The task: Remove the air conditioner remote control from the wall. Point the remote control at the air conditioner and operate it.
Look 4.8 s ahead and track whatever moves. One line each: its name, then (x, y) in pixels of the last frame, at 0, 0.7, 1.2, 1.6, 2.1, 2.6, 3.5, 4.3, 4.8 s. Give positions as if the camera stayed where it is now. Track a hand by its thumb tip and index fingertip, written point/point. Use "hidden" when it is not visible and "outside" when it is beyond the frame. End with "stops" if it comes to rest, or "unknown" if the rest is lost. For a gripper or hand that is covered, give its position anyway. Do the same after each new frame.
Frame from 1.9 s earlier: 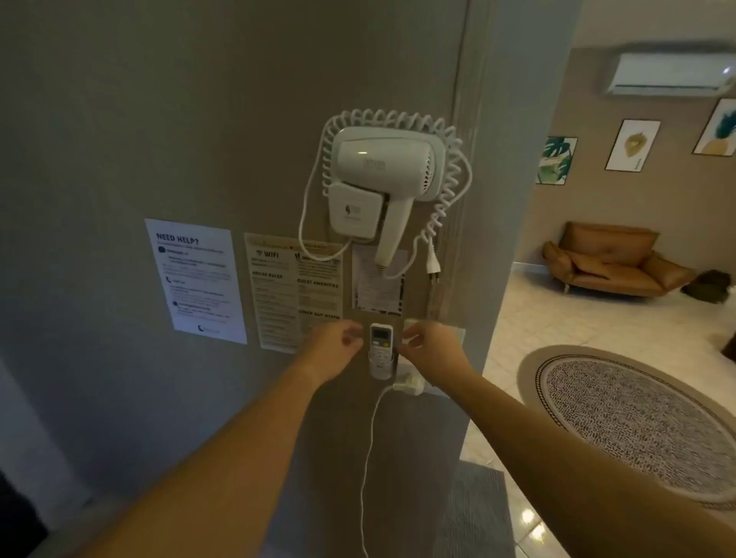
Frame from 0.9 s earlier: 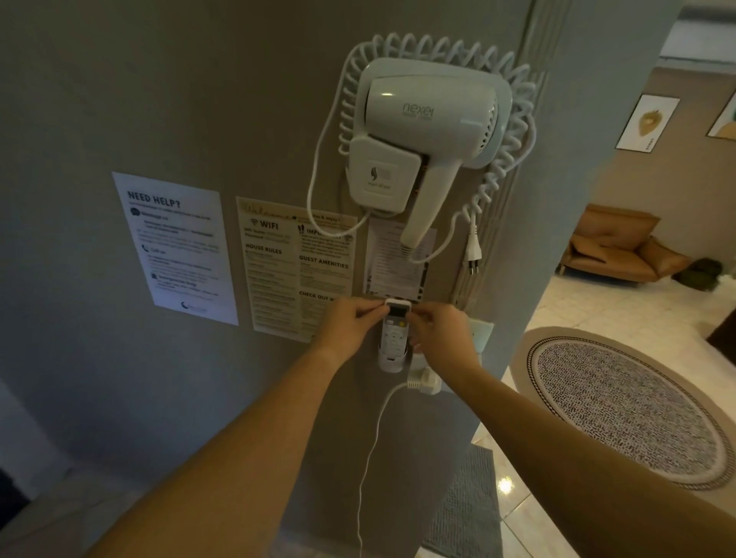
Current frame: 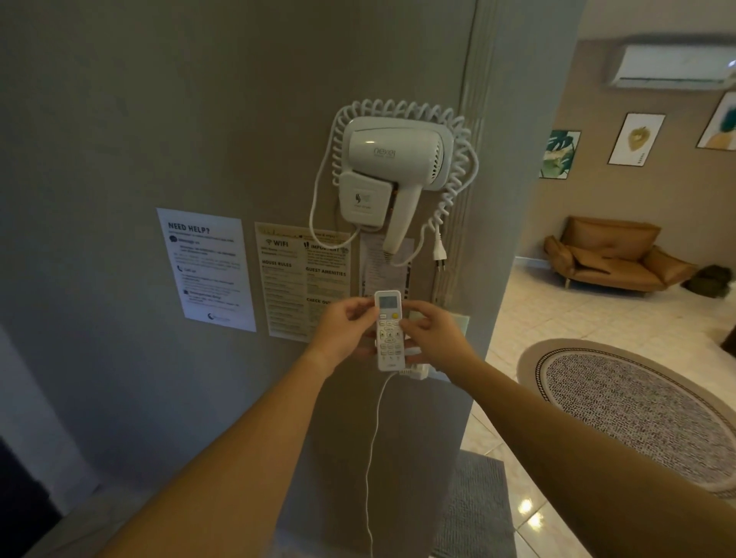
white air conditioner remote control: (390, 330) (487, 330) (717, 354) outside outside outside outside outside outside
left hand: (378, 311)/(381, 305) (477, 309)/(474, 302) (704, 331)/(689, 311) outside outside outside outside outside outside
right hand: (402, 321)/(397, 305) (504, 320)/(494, 300) outside/(722, 313) outside outside outside outside outside outside

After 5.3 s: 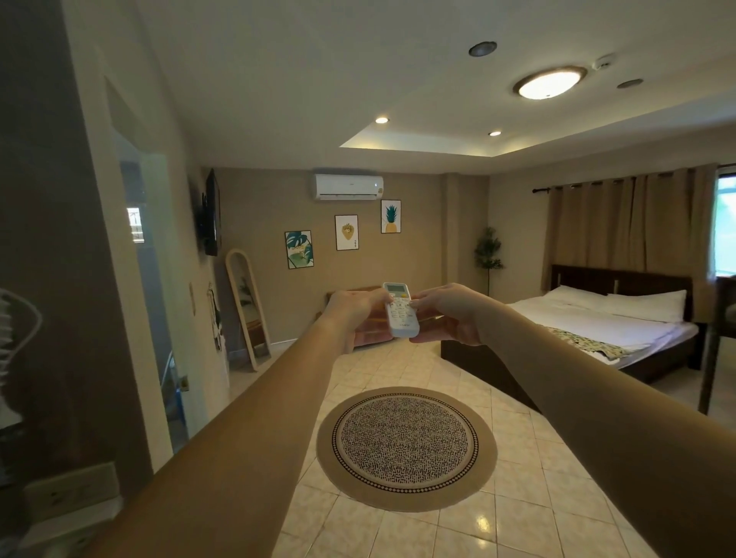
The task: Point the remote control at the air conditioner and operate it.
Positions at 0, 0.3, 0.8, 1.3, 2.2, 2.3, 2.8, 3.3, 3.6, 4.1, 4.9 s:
white air conditioner remote control: (400, 309) (400, 310) (400, 305) (400, 301) (390, 302) (389, 304) (389, 304) (395, 309) (400, 310) (406, 312) (419, 338)
left hand: (392, 302)/(393, 305) (392, 302)/(394, 306) (392, 297)/(392, 300) (391, 293)/(391, 285) (381, 295)/(382, 301) (379, 297)/(380, 304) (383, 297)/(381, 303) (388, 303)/(389, 293) (394, 306)/(393, 289) (400, 306)/(398, 288) (414, 331)/(412, 310)
right hand: (412, 310)/(407, 309) (411, 311)/(406, 311) (411, 306)/(405, 304) (407, 298)/(403, 288) (400, 302)/(395, 301) (399, 304)/(394, 301) (399, 306)/(394, 303) (403, 307)/(400, 297) (412, 309)/(408, 293) (418, 312)/(414, 295) (432, 337)/(424, 320)

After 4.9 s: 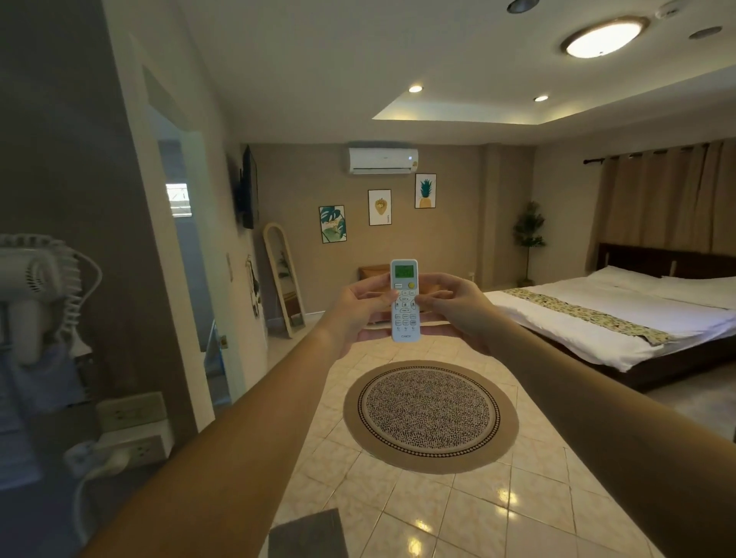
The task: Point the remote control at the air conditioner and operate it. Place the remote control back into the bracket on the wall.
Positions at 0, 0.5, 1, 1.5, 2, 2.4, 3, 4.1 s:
white air conditioner remote control: (405, 300) (376, 303) (278, 301) (154, 318) (47, 348) (17, 382) (44, 426) (69, 444)
left hand: (399, 294)/(400, 276) (369, 296)/(371, 277) (267, 296)/(273, 276) (144, 316)/(153, 295) (38, 346)/(41, 322) (5, 383)/(5, 359) (35, 430)/(29, 410) (58, 443)/(63, 430)
right hand: (417, 300)/(411, 285) (388, 303)/(382, 286) (291, 301)/(286, 282) (169, 317)/(160, 296) (62, 346)/(57, 323) (34, 378)/(35, 357) (57, 421)/(57, 404) (82, 437)/(82, 434)

